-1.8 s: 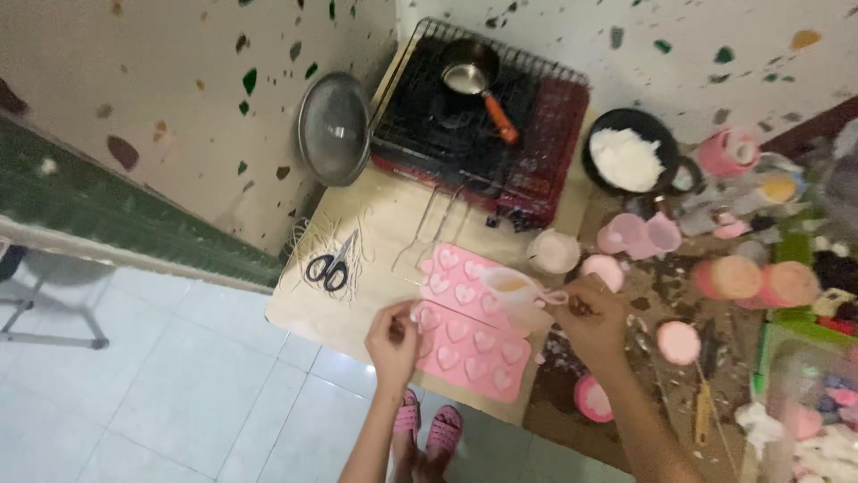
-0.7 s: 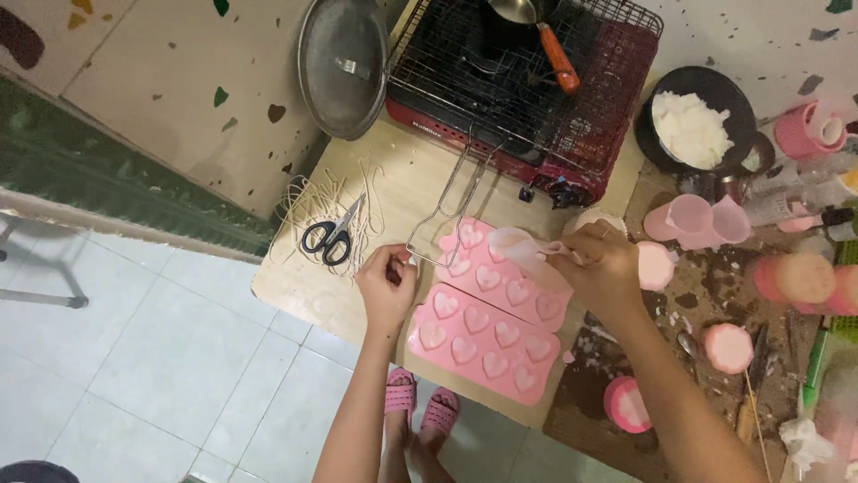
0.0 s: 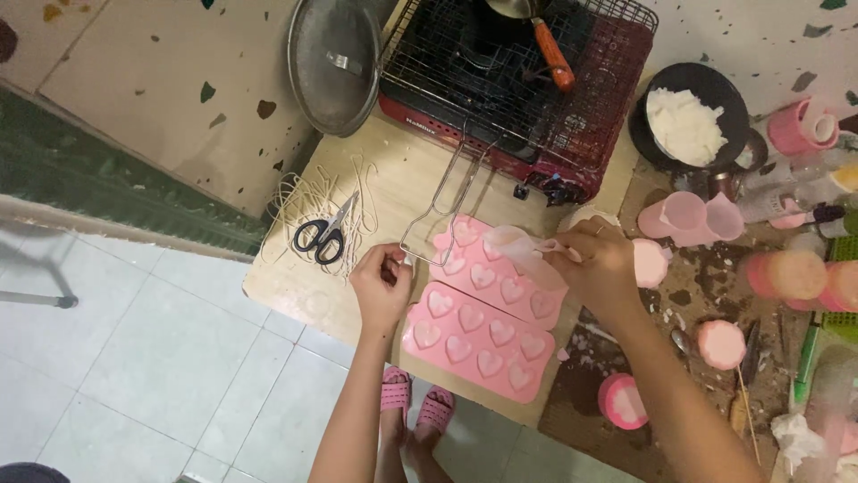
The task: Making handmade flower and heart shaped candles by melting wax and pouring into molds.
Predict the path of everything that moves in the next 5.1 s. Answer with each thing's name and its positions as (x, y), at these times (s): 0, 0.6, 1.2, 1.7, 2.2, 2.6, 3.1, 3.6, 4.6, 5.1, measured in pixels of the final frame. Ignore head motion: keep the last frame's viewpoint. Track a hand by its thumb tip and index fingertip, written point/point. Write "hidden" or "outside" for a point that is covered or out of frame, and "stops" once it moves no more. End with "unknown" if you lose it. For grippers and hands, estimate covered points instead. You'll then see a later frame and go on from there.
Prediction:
translucent pink pouring cup: (524, 254) (526, 254) (530, 248) (554, 264) (558, 269) (558, 272) (560, 273) (559, 269) (555, 272) (552, 272)
right hand: (548, 255)/(554, 239) (550, 253)/(556, 239) (558, 248)/(562, 234) (582, 260)/(586, 246) (585, 272)/(592, 256) (587, 277)/(591, 260) (587, 277)/(591, 259) (588, 272)/(591, 256) (585, 278)/(585, 257) (581, 277)/(578, 256)

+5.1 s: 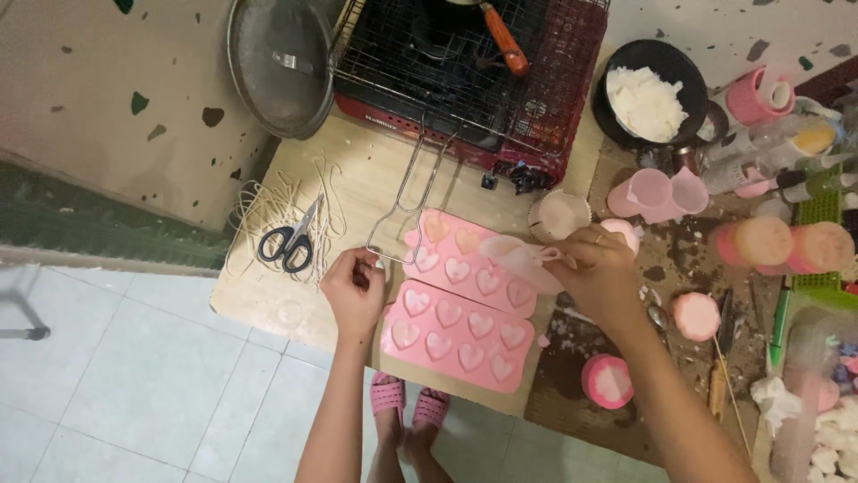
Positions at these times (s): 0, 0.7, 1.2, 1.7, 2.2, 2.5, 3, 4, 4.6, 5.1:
translucent pink pouring cup: (521, 262) (555, 273) (557, 276) (554, 277) (558, 273) (561, 270) (553, 274) (493, 279) (470, 268) (472, 268)
right hand: (550, 264)/(545, 243) (580, 274)/(586, 261) (580, 280)/(584, 266) (578, 284)/(580, 267) (584, 277)/(590, 262) (587, 271)/(594, 257) (577, 279)/(580, 263) (525, 282)/(521, 263) (500, 277)/(496, 264) (503, 277)/(499, 264)

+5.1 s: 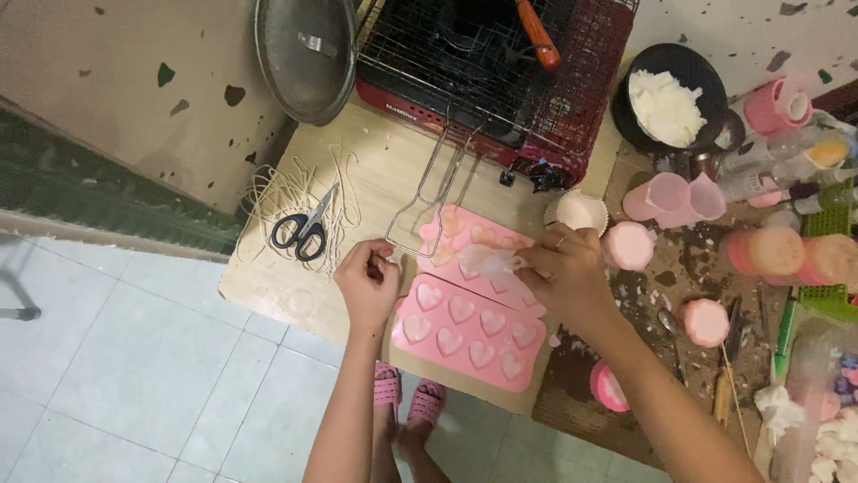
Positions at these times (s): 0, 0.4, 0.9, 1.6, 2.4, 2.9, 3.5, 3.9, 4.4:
translucent pink pouring cup: (491, 263) (504, 264) (527, 282) (527, 284) (528, 280) (554, 296) (558, 299) (556, 301) (563, 300)
right hand: (522, 274)/(520, 260) (537, 265)/(538, 247) (557, 290)/(557, 275) (554, 293)/(553, 279) (559, 291)/(560, 276) (585, 301)/(587, 288) (585, 308)/(588, 300) (585, 311)/(583, 301) (590, 308)/(593, 296)

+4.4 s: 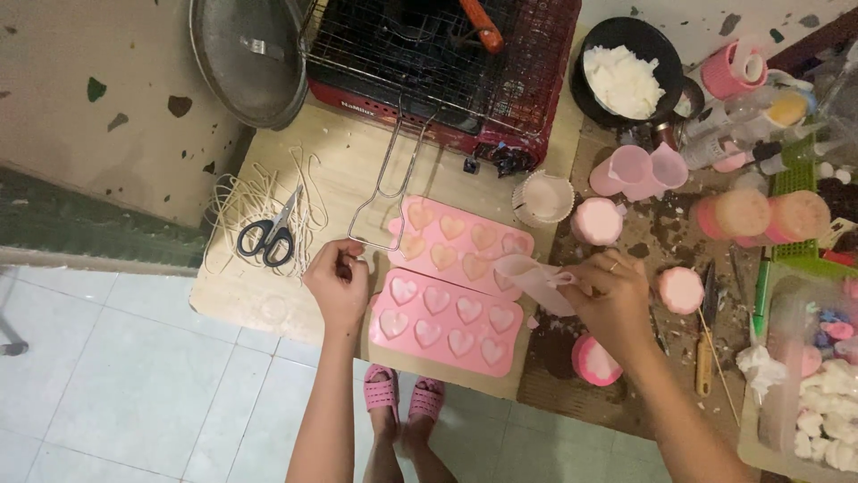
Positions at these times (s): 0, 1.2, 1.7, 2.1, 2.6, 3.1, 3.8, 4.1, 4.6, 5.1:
translucent pink pouring cup: (535, 282) (440, 302) (434, 303) (443, 303) (439, 337) (424, 346) (426, 343) (431, 339) (468, 323) (463, 322)
left hand: (354, 256)/(357, 248) (351, 251)/(353, 246) (346, 252)/(351, 246) (342, 252)/(348, 245) (337, 251)/(350, 247) stops
right hand: (561, 287)/(563, 274) (463, 311)/(463, 299) (462, 311)/(460, 301) (471, 310)/(472, 298) (467, 343)/(464, 332) (450, 359)/(447, 348) (455, 353)/(451, 344) (462, 350)/(459, 340) (505, 336)/(499, 322) (492, 336)/(489, 322)

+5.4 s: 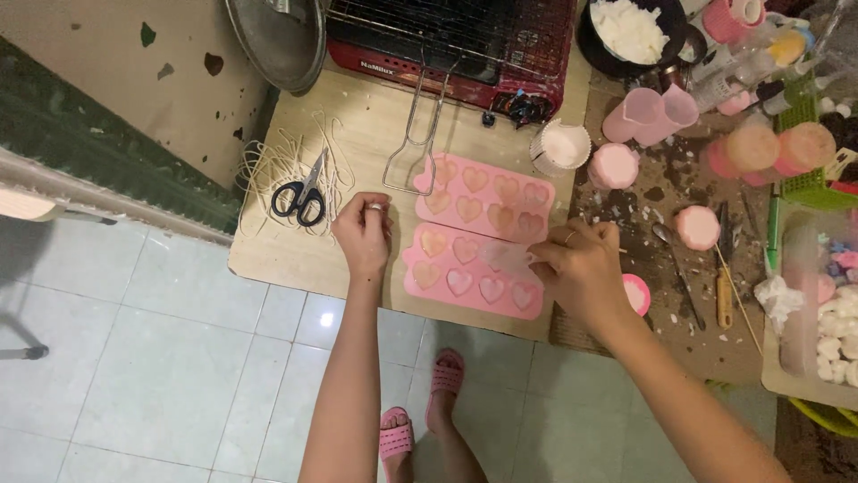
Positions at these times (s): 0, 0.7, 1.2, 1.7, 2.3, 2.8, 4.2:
translucent pink pouring cup: (507, 258) (511, 255) (517, 256) (519, 260) (506, 259) (511, 258) (498, 288)
right hand: (537, 269)/(534, 256) (538, 266)/(535, 251) (546, 263)/(542, 250) (553, 268)/(548, 250) (538, 268)/(533, 259) (545, 268)/(538, 255) (526, 299)/(519, 282)

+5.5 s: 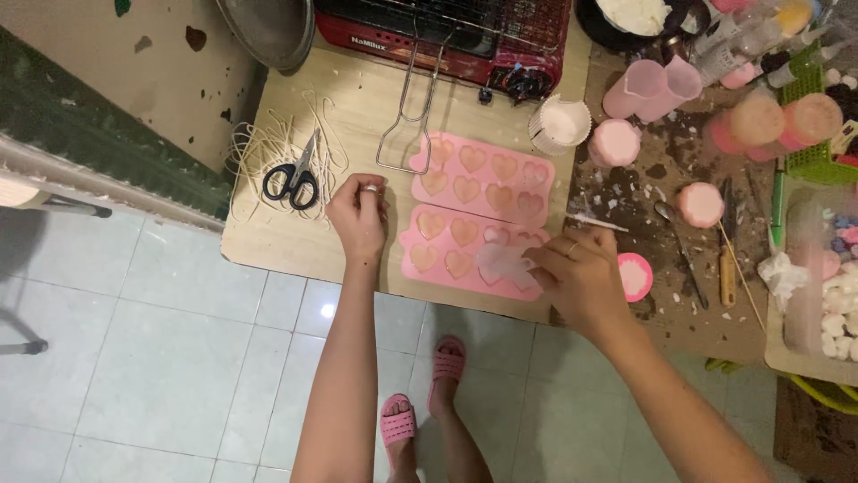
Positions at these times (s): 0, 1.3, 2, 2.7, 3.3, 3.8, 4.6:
translucent pink pouring cup: (505, 266) (536, 240) (535, 242) (537, 234) (651, 142) (581, 94) (548, 85)
left hand: (367, 187)/(382, 183) (369, 188)/(384, 183) (366, 190)/(383, 184) (365, 189)/(382, 184) (362, 190)/(376, 183) (369, 180)/(377, 176) (351, 186)/(360, 185)
right hand: (534, 274)/(529, 259) (562, 248)/(557, 235) (563, 255)/(553, 242) (569, 260)/(551, 239) (670, 158)/(680, 159) (584, 118)/(600, 113) outside

